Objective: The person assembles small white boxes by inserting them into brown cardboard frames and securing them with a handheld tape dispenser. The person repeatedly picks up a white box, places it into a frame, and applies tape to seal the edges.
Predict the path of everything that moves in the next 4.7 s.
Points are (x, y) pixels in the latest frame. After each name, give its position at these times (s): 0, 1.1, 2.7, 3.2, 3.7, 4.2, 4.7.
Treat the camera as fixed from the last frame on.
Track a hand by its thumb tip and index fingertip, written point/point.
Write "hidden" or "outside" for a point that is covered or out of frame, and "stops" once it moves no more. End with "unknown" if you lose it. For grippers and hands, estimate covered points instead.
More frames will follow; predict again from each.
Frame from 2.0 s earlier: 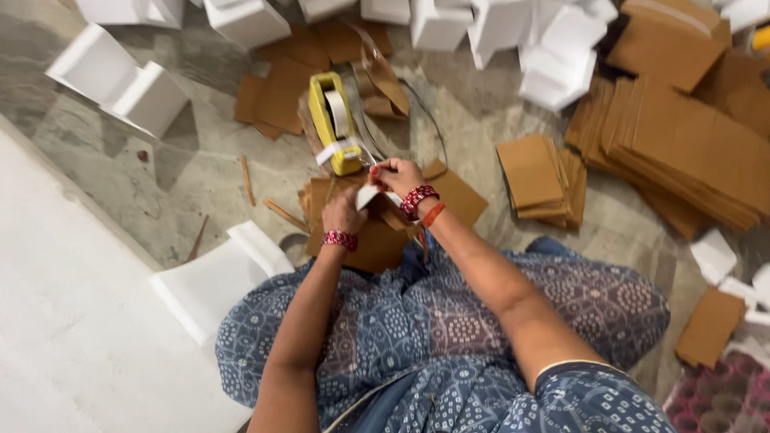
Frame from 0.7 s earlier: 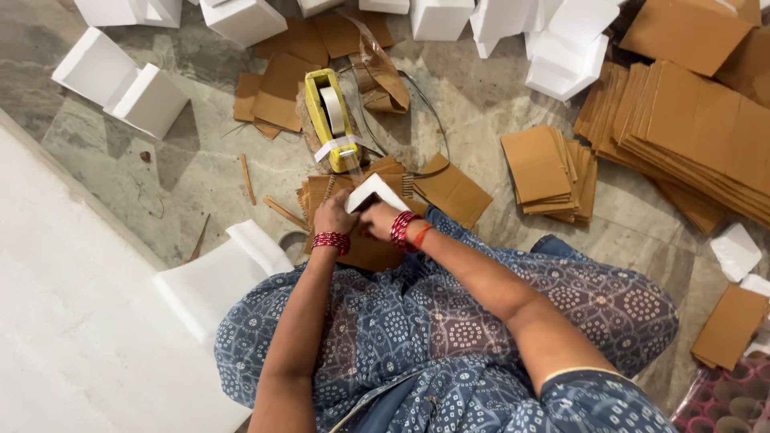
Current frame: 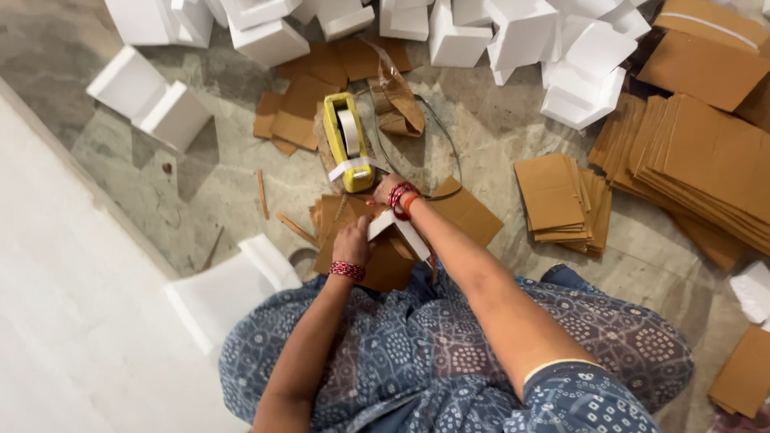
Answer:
white foam corner piece with cardboard lining: (395, 231) (386, 211) hidden hidden hidden hidden hidden
white foam corner piece: (457, 38) (457, 38) (457, 38) (457, 38) (457, 38) (440, 39) (446, 162)
flat brown cardboard sheet: (379, 261) (379, 261) (379, 261) (378, 248) (366, 248) (363, 239) (363, 246)
left hand: (374, 243)/(368, 219) (368, 224)/(353, 213) (341, 232)/(334, 222) (339, 242)/(321, 223) (337, 256)/(302, 218) (336, 256)/(294, 216) (336, 254)/(295, 214)
right hand: (364, 203)/(372, 199) (454, 190)/(457, 178) unknown

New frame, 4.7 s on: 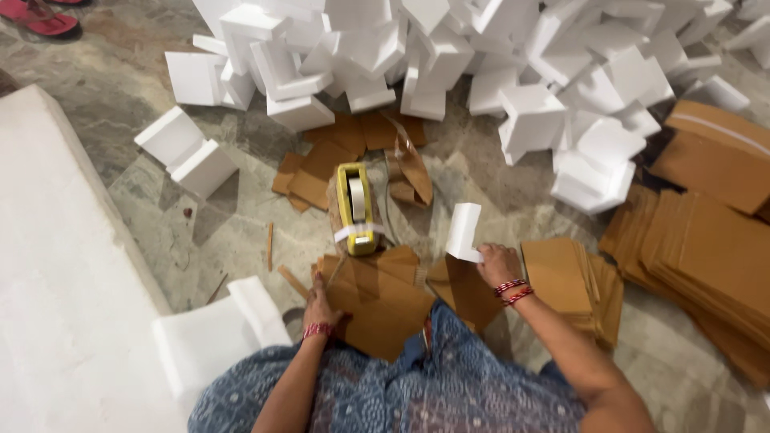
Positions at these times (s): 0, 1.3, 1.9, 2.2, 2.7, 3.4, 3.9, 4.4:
white foam corner piece: (464, 235) (396, 285) (392, 291) (387, 293) (386, 294) (387, 304) (377, 306) (357, 315)
folded brown cardboard piece: (466, 292) (466, 292) (466, 292) (466, 292) (466, 292) (460, 291) (480, 304) (390, 303)
flat brown cardboard sheet: (375, 309) (350, 299) (347, 299) (344, 298) (347, 301) (347, 301) (347, 301) hidden
left hand: (348, 313)/(313, 270) (324, 295)/(313, 284) (324, 297)/(316, 282) (332, 299)/(325, 285) (373, 309)/(360, 289) (372, 307)/(352, 281) (363, 312)/(341, 288) (343, 292)/(345, 276)
right hand: (480, 260)/(481, 247) (400, 294)/(416, 263) (372, 303)/(393, 278) (357, 312)/(382, 283) (360, 327)/(358, 289) (457, 316)/(472, 286) (480, 299)/(486, 268) (418, 305)/(415, 295)

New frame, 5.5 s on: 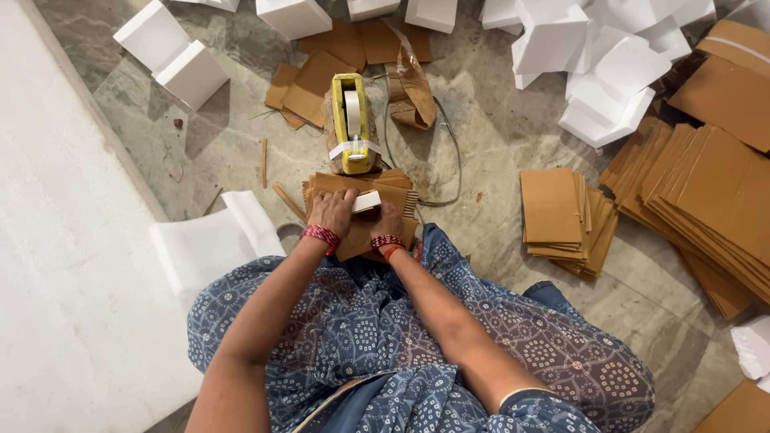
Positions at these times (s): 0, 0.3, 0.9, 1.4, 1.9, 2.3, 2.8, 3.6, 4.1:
left hand: (351, 212)/(354, 194) (346, 205)/(350, 197) (350, 205)/(349, 196) (319, 188)/(330, 181) (354, 202)/(346, 188) (350, 198)/(356, 187) (350, 202)/(355, 189) (352, 200)/(355, 187) (360, 203)/(364, 182)
right hand: (368, 213)/(376, 205) (367, 215)/(382, 210) (373, 204)/(359, 186) (377, 200)/(359, 186) (377, 200)/(369, 185) (378, 211)/(392, 179) (361, 221)/(378, 198) (380, 198)/(364, 180) (370, 144)/(376, 143)

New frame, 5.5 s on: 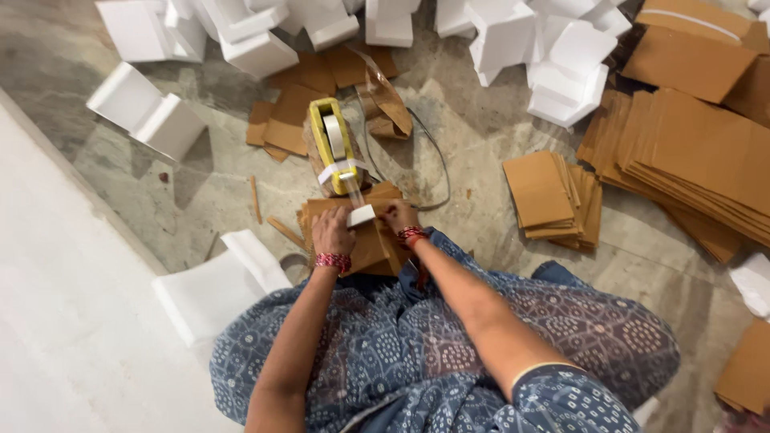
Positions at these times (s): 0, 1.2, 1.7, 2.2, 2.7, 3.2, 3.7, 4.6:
white foam corner piece: (360, 216) (369, 228) (373, 231) (362, 227) (380, 228) (383, 225) (387, 224) (381, 227)
folded brown cardboard piece: (367, 245) (372, 256) (376, 261) (364, 256) (384, 257) (380, 261) (384, 257) (393, 254)
left hand: (351, 231)/(351, 214) (361, 232)/(360, 225) (362, 235)/(364, 221) (347, 239)/(341, 224) (368, 239)/(361, 218) (365, 233)/(362, 218) (364, 238)/(367, 216) (380, 236)/(369, 224)
right hand: (377, 212)/(383, 209) (366, 203)/(365, 201) (370, 236)/(364, 210) (380, 216)/(374, 214) (355, 177)/(362, 178) (376, 235)/(379, 237) (378, 243)/(375, 229) (356, 192)/(359, 196)

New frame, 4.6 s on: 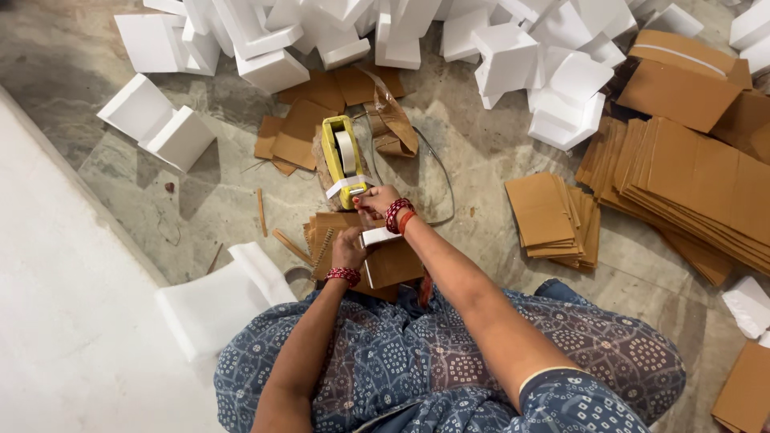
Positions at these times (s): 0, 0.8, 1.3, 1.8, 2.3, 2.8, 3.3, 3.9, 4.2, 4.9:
white foam corner piece: (381, 237) (386, 241) (393, 249) (395, 212) (361, 228) (363, 229) (358, 231) (363, 233) stops
folded brown cardboard piece: (392, 265) (394, 269) (401, 277) (393, 244) (360, 264) (364, 265) (357, 266) (366, 264) (362, 267) (368, 267)
left hand: (380, 246)/(370, 233) (371, 251)/(373, 230) (376, 250)/(377, 235) (374, 233)/(362, 226) (353, 239)/(361, 217) (355, 235)/(363, 219) (351, 234)/(358, 221) (353, 238)/(355, 224) stops
right hand: (357, 201)/(360, 206) (374, 217)/(386, 216) (396, 249)/(387, 240) (414, 224)/(427, 217) (369, 199)/(374, 193) (352, 184)/(358, 189) (379, 245)/(382, 248) (371, 233)/(377, 223) (374, 208)/(372, 207) (351, 219)/(363, 215)

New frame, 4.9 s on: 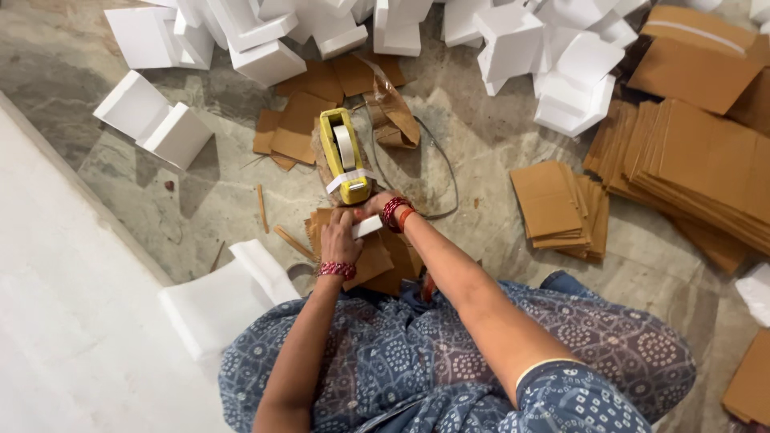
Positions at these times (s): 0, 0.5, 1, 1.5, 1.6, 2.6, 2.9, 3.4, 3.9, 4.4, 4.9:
white foam corner piece: (367, 226) (372, 229) (376, 225) (375, 234) (377, 230) (385, 225) (387, 224) (389, 228) (391, 226) (380, 231) (382, 226)
folded brown cardboard piece: (372, 257) (372, 260) (373, 259) (380, 267) (387, 262) (377, 263) (376, 261) (383, 263) (387, 263) stops
left hand: (359, 233)/(354, 215) (362, 231)/(362, 220) (367, 235)/(366, 222) (354, 244)/(352, 230) (360, 246)/(355, 229) (369, 233)/(362, 217) (370, 238)/(363, 221) (367, 240)/(364, 225) (375, 234)/(361, 228) stops
right hand: (354, 209)/(367, 205) (382, 218)/(379, 193) (371, 232)/(372, 215) (398, 233)/(392, 223) (407, 213)/(401, 207) (376, 234)/(377, 237) (378, 253)/(379, 255) (370, 241)/(368, 242) (370, 239)/(370, 242) (355, 194)/(359, 199) (360, 214)/(376, 209)

